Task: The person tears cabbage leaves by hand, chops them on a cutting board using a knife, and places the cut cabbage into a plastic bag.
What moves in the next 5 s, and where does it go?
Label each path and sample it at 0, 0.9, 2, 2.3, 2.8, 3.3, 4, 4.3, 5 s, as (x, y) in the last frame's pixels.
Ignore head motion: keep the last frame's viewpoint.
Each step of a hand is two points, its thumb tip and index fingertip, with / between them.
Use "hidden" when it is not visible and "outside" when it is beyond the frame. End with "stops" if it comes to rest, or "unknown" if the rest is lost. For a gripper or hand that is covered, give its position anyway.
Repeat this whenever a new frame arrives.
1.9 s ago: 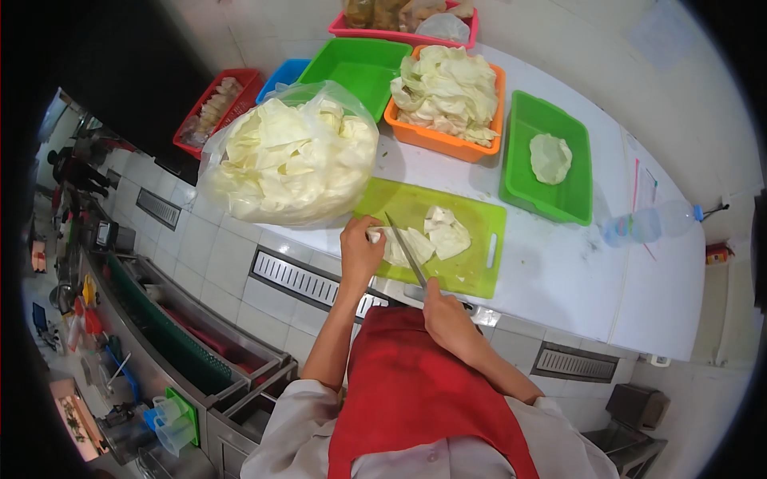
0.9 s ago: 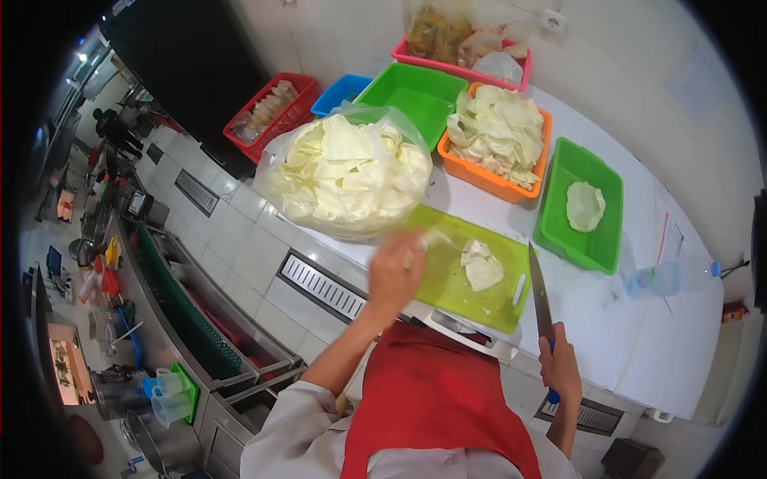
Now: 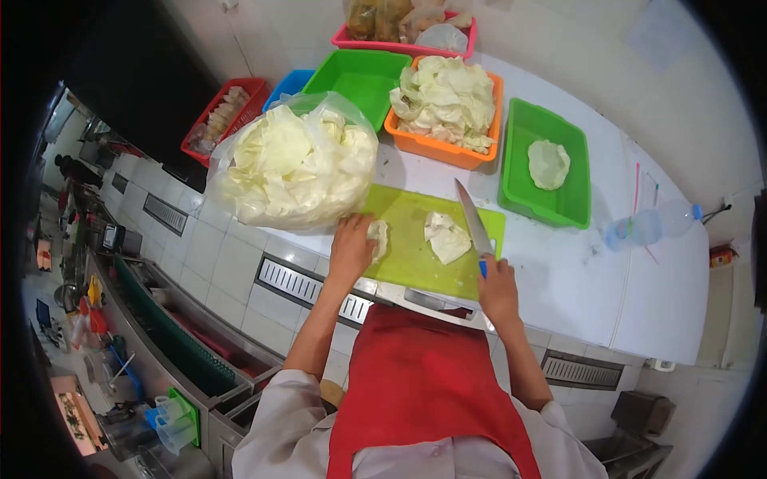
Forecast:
blue-handled kitchen knife: (478, 232) (488, 231) (488, 231) (488, 231) (459, 252) (440, 247) (466, 310) (497, 277) (507, 264)
oval cabbage leaf piece with rib: (378, 239) (385, 42) hidden hidden hidden hidden hidden hidden hidden
chunky cabbage leaf piece: (447, 237) (524, 59) hidden hidden hidden hidden hidden hidden hidden
large round cabbage leaf: (548, 164) (548, 164) (535, 171) (441, 228) (434, 242) (427, 239) (423, 233) (393, 237) (390, 223)
curved half cabbage leaf: hidden hidden hidden hidden hidden hidden hidden (441, 201) (420, 232)
left hand: (369, 242)/(373, 219) (383, 48)/(371, 33) (521, 143)/(534, 106) (409, 214)/(410, 205) (407, 220)/(410, 210) (403, 216)/(409, 208) (394, 212)/(398, 202) (404, 203)/(401, 181) (426, 251)/(428, 234)
right hand: (480, 273)/(488, 255) (521, 67)/(540, 51) (544, 142)/(543, 107) (483, 246)/(491, 214) (457, 292)/(465, 275) (445, 289)/(450, 275) (486, 359)/(489, 343) (519, 313)/(526, 307) (530, 283)/(533, 276)

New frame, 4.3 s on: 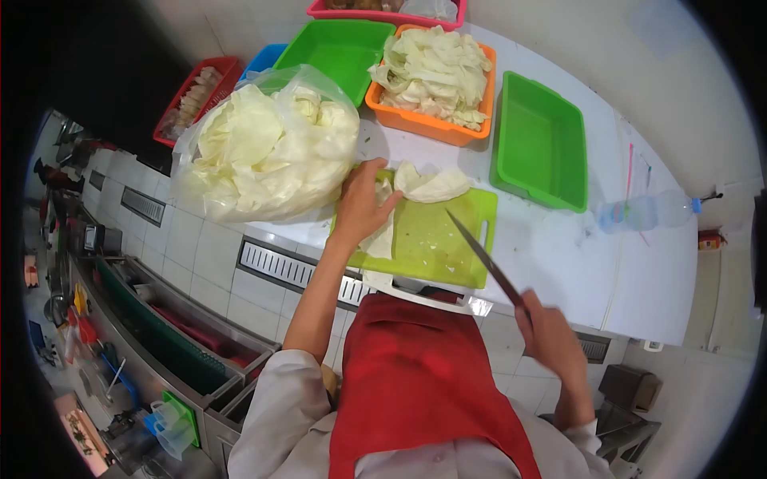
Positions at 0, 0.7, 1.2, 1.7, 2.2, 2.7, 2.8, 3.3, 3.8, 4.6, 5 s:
blue-handled kitchen knife: (499, 275) (508, 258) (478, 244) (475, 247) (525, 252) (515, 248) (515, 247) (488, 209) (488, 236) (454, 244) (454, 244)
large round cabbage leaf: (380, 228) (375, 210) (373, 208) (373, 205) (375, 215) stops
curved half cabbage leaf: (431, 183) (408, 217) (426, 215) (432, 210) (457, 194) (457, 194) (457, 194) (457, 194) (439, 210) (341, 221) (234, 154)
small cabbage leaf slice: hidden hidden hidden (426, 241) (434, 239) (237, 126) hidden hidden hidden hidden hidden
left hand: (390, 187)/(386, 163) (416, 239)/(417, 220) (419, 234)/(425, 185) (415, 235)/(420, 186) (424, 244)/(430, 227) (256, 140)/(254, 126) (253, 142)/(249, 129) (398, 235)/(383, 197) (421, 191)/(429, 191) (341, 230)/(317, 220) (213, 166)/(182, 168)
right hand: (519, 308)/(526, 302) (530, 276)/(533, 268) (509, 266)/(500, 247) (505, 271)/(496, 251) (541, 278)/(547, 271) (518, 262)/(525, 257) (517, 265)/(523, 259) (487, 250)/(497, 228) (494, 260)/(498, 242) (365, 222)/(373, 199) (246, 145)/(256, 112)

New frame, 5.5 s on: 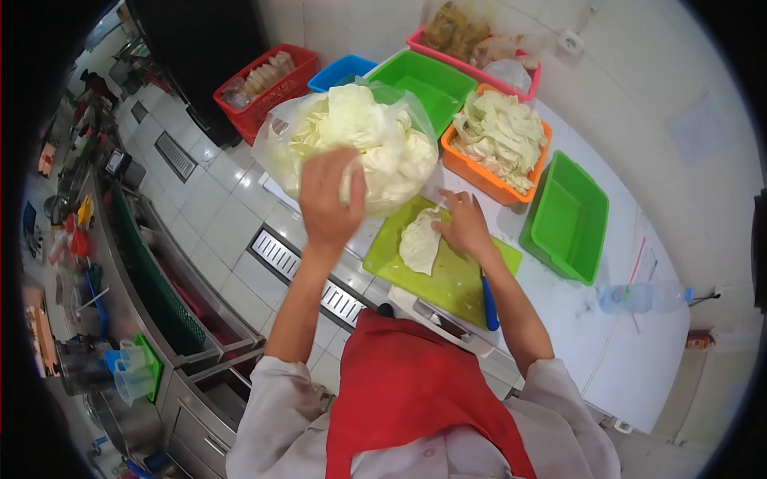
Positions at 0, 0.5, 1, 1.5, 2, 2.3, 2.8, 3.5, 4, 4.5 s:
blue-handled kitchen knife: (485, 278) (486, 258) (446, 263) (459, 271) (473, 268) (446, 260) (440, 273) (451, 276) stops
large round cabbage leaf: (421, 241) (423, 237) (420, 237) (424, 238) (431, 239) (431, 240) (442, 233) hidden hidden hidden
left hand: (362, 167)/(355, 148) (405, 263)/(417, 248) (407, 273)/(417, 251) (410, 272)/(418, 250) (412, 262)/(416, 252) (403, 262)/(408, 254) (348, 134)/(348, 116) (369, 124)/(361, 93) (369, 137)/(362, 115) (282, 100)/(272, 81)
right hand: (439, 212)/(445, 206) (481, 283)/(495, 265) (465, 287)/(468, 282) (474, 291)/(477, 286) (489, 295)/(493, 292) (463, 282)/(470, 280) (464, 302)/(470, 292) (521, 123)/(529, 114) (401, 97)/(399, 88) (362, 110)/(363, 103)

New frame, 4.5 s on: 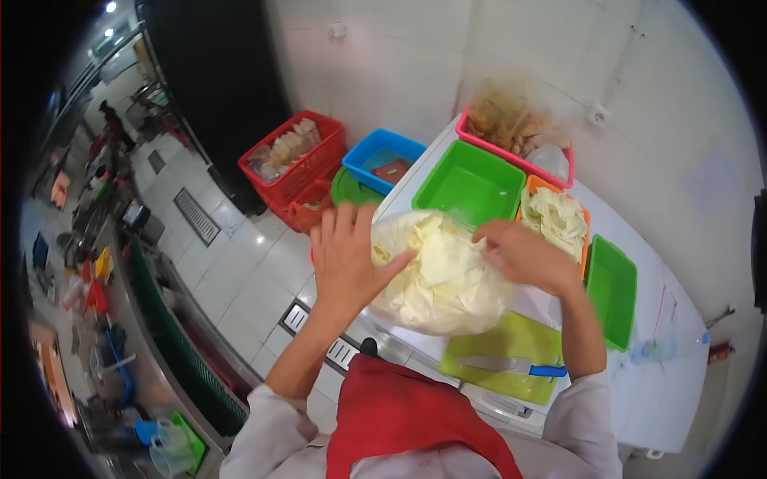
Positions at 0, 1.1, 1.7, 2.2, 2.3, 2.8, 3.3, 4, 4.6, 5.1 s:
clear plastic bag of cut cabbage: (439, 273) (443, 252) (447, 238) (443, 260) (446, 261) (442, 265) (443, 269) (420, 299) (423, 293) (437, 286)
left hand: (404, 247)/(390, 223) (403, 165)/(418, 169) (376, 124)/(388, 127) (471, 286)/(491, 262) (452, 271)/(471, 252) (470, 294)/(496, 276) (464, 304)/(488, 280) (408, 309)/(421, 290) (403, 274)/(424, 228) (426, 244)/(426, 189)
right hand: (482, 259)/(478, 248) (529, 283)/(544, 280) (558, 252)/(585, 251) (513, 262)/(535, 259) (525, 263)/(549, 260) (509, 263)/(529, 259) (546, 275)/(536, 269) (458, 309)/(442, 287) (426, 301)/(428, 256) (404, 283)/(402, 244)

